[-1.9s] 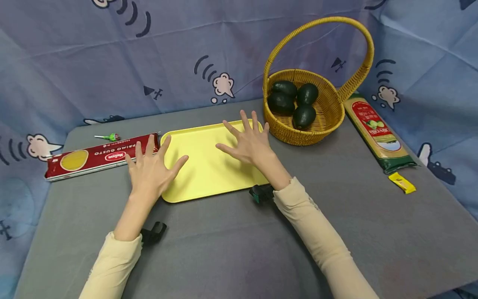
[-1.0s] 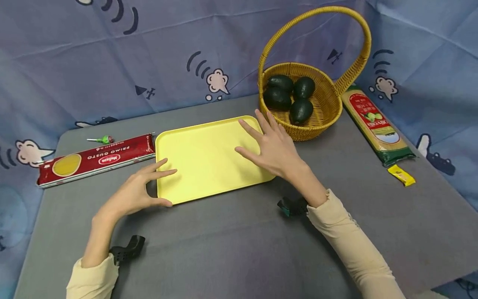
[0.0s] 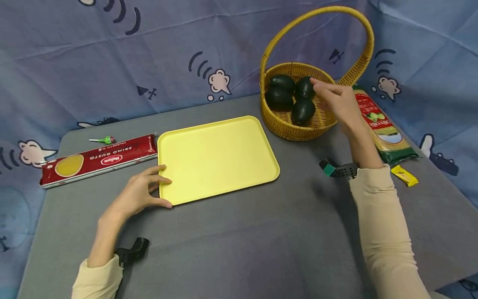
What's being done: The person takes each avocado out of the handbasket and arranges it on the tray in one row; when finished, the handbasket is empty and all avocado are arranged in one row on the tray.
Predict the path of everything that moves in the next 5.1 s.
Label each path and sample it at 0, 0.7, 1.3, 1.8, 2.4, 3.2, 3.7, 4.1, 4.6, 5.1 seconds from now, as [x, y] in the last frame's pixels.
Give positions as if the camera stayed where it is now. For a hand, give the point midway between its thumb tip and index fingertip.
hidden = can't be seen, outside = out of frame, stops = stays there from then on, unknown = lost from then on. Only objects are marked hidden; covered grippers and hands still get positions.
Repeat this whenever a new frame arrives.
dark green avocado: [302, 111] [302, 111] [300, 113] [297, 120] [294, 119] [293, 116] [296, 112] [300, 109] [298, 101] [276, 103]
right hand: [318, 86] [321, 84] [315, 100] [310, 107] [301, 116] [301, 113] [307, 107] [312, 103] [310, 97] [290, 102]

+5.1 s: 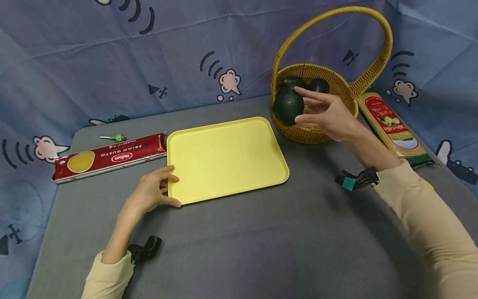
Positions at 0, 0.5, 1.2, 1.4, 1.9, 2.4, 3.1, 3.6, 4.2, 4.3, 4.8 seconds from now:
dark green avocado: [288, 105] [248, 126] [212, 139] [204, 137] [187, 138] [176, 137] stops
right hand: [303, 104] [260, 126] [224, 137] [216, 135] [198, 134] [187, 133] [186, 132] [190, 129] [218, 131] [227, 131] [287, 108]

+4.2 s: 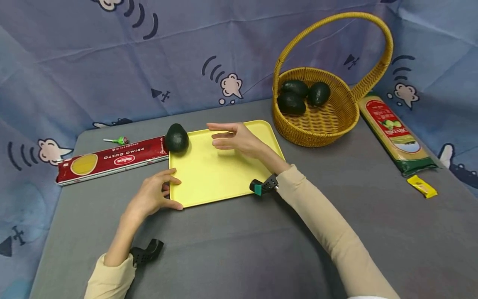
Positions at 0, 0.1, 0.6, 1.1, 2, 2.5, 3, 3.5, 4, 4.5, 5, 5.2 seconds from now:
right hand: [220, 134] [229, 134] [288, 112] [313, 101] [309, 93] [305, 100] [299, 95] [295, 102] [296, 107] [298, 108] [303, 104] [306, 104]

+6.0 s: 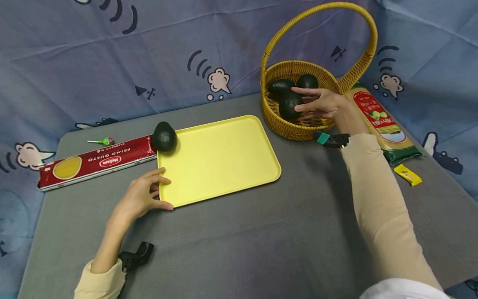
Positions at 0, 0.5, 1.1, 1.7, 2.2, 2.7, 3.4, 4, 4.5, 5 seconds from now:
dark green avocado: [291, 105] [292, 106] [289, 101] [259, 116] [232, 126] [216, 129] [203, 130] [190, 132] [187, 130] [187, 131]
right hand: [302, 98] [304, 100] [303, 97] [272, 113] [244, 125] [229, 126] [213, 127] [200, 128] stops

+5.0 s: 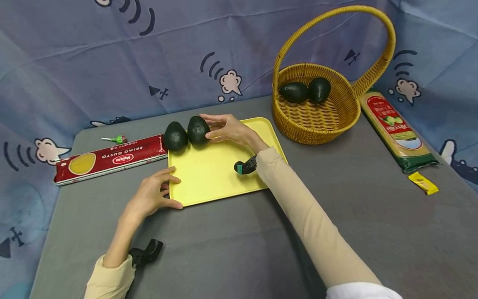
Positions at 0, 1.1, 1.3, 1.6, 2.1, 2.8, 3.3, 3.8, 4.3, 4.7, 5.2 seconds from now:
dark green avocado: [294, 92] [294, 92] [294, 92] [294, 92] [294, 92] [294, 92] [289, 98] [289, 100] [286, 100] [288, 101] [292, 98]
right hand: [212, 126] [248, 115] [261, 115] [283, 111] [310, 90] [310, 77] [307, 85] [303, 93] [293, 95] [296, 95] [301, 92]

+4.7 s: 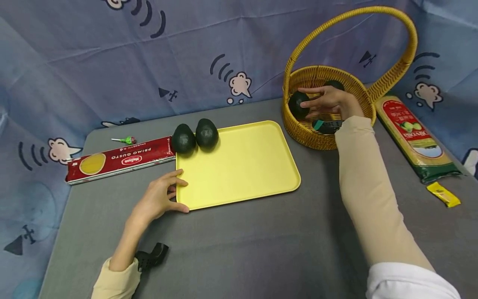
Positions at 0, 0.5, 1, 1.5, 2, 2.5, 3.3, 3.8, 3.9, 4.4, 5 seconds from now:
dark green avocado: [299, 105] [304, 102] [307, 100] [308, 101] [312, 101] [301, 110] [251, 139] [239, 138] [238, 137] [233, 128] [230, 128]
right hand: [307, 98] [313, 95] [316, 94] [319, 95] [324, 97] [314, 106] [264, 135] [251, 133] [250, 131] [244, 124] [242, 124]

